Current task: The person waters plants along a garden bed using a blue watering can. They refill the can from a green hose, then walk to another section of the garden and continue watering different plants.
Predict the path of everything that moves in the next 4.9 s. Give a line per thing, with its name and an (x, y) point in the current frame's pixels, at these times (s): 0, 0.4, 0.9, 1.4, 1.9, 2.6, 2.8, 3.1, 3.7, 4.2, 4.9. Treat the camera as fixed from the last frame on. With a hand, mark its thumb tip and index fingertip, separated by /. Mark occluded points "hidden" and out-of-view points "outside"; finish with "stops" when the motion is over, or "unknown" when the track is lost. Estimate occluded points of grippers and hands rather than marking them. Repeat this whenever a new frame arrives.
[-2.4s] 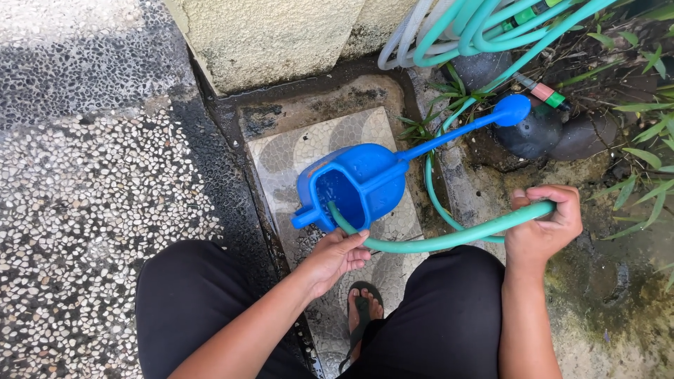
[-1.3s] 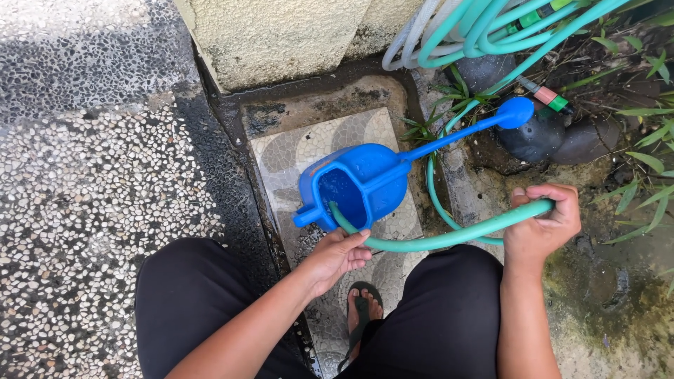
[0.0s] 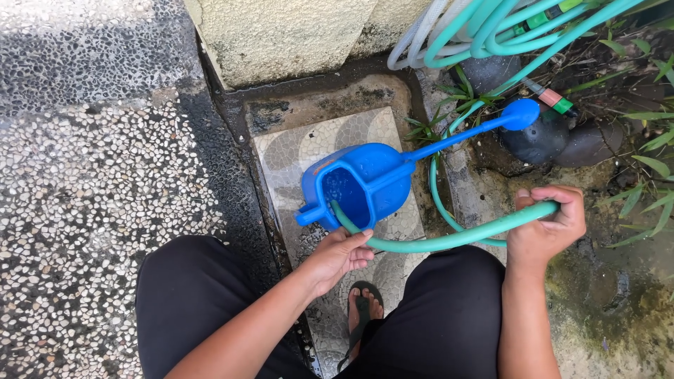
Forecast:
right hand: (525, 193)/(536, 196) (525, 193)/(537, 196) (525, 192)/(538, 195) (523, 191)/(536, 194) (521, 190)/(534, 192) (523, 188)/(534, 191) (523, 189)/(534, 192) (521, 188)/(533, 191) (519, 187)/(529, 188) (515, 185)/(526, 185) (512, 181)/(523, 182)

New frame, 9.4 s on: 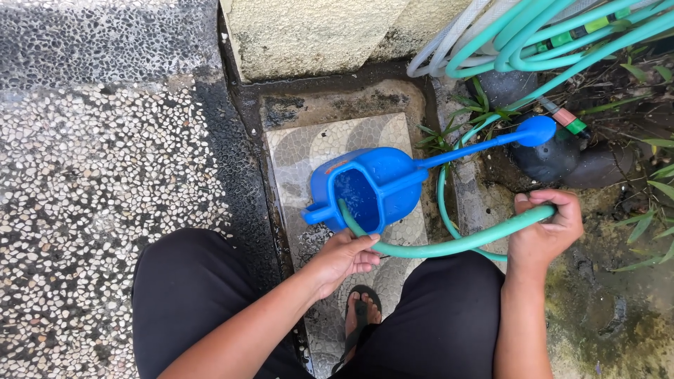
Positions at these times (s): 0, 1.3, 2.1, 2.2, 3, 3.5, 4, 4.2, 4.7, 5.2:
green garden hose: (460, 245) (464, 249) (467, 252) (468, 253) (398, 270) (456, 289) (443, 322) (443, 328) (480, 287) (507, 294)
left hand: (377, 237)/(376, 240) (382, 241)/(377, 244) (384, 245)/(377, 246) (384, 245)/(377, 246) (383, 240)/(378, 240) (405, 244)/(401, 246) (428, 283)/(407, 279) (429, 287)/(409, 278) (409, 243)/(409, 246) (366, 189)/(364, 195)
right hand: (523, 197)/(535, 196) (523, 197)/(538, 197) (528, 199)/(542, 200) (528, 199)/(542, 200) (406, 273)/(389, 227) (358, 185)/(351, 183) (341, 180)/(346, 195) (353, 195)/(343, 193) (392, 216)/(387, 204) (416, 231)/(409, 223)

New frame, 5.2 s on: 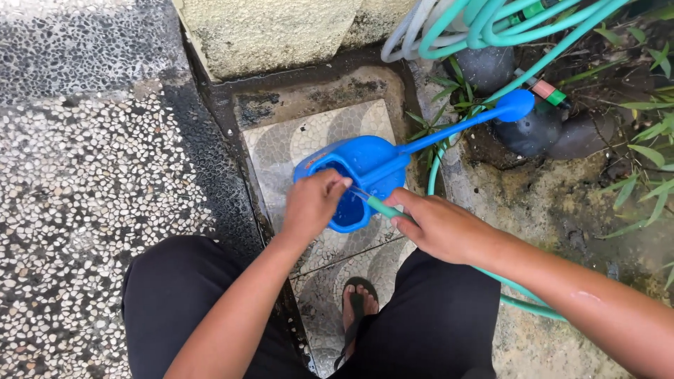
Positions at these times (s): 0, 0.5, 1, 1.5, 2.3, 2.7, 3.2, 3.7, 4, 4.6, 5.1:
green garden hose: (493, 276) (539, 275) (516, 248) (518, 241) stops
left hand: (347, 183)/(346, 188) (308, 190)/(305, 187) (308, 199)/(307, 207) stops
right hand: (397, 221)/(390, 213) (394, 213)/(378, 200) (383, 213)/(366, 198) (386, 213)/(372, 196) (385, 213)/(375, 202) (387, 211)/(375, 198) (386, 211)/(376, 199) (385, 211)/(374, 199) (386, 210)/(373, 197) (384, 209)/(371, 192) (388, 208)/(372, 191)

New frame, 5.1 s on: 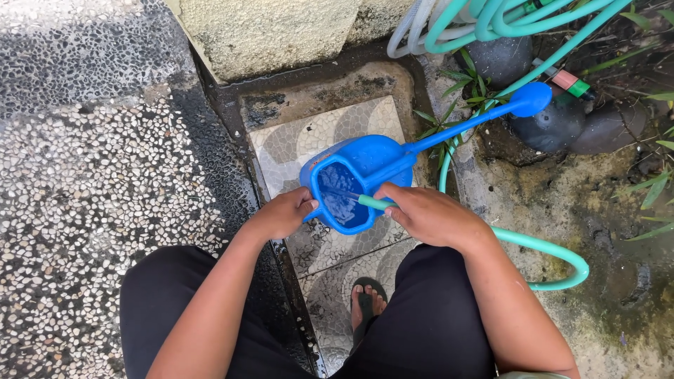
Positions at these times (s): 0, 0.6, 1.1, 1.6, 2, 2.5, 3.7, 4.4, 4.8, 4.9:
green garden hose: (529, 242) (528, 242) (528, 239) (530, 239) (533, 243) (541, 250) (543, 251) (545, 247) stops

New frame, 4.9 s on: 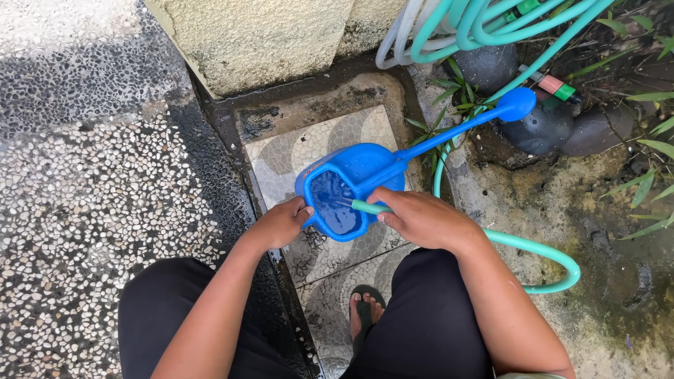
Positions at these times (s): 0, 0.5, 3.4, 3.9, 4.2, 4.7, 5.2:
blue watering can: (357, 183) (357, 183) (357, 183) (360, 170) (361, 163) (347, 223) outside
green garden hose: (522, 244) (551, 239) (534, 155) stops
right hand: (384, 218)/(368, 201) (427, 188)/(420, 174) (393, 107)/(403, 96) unknown

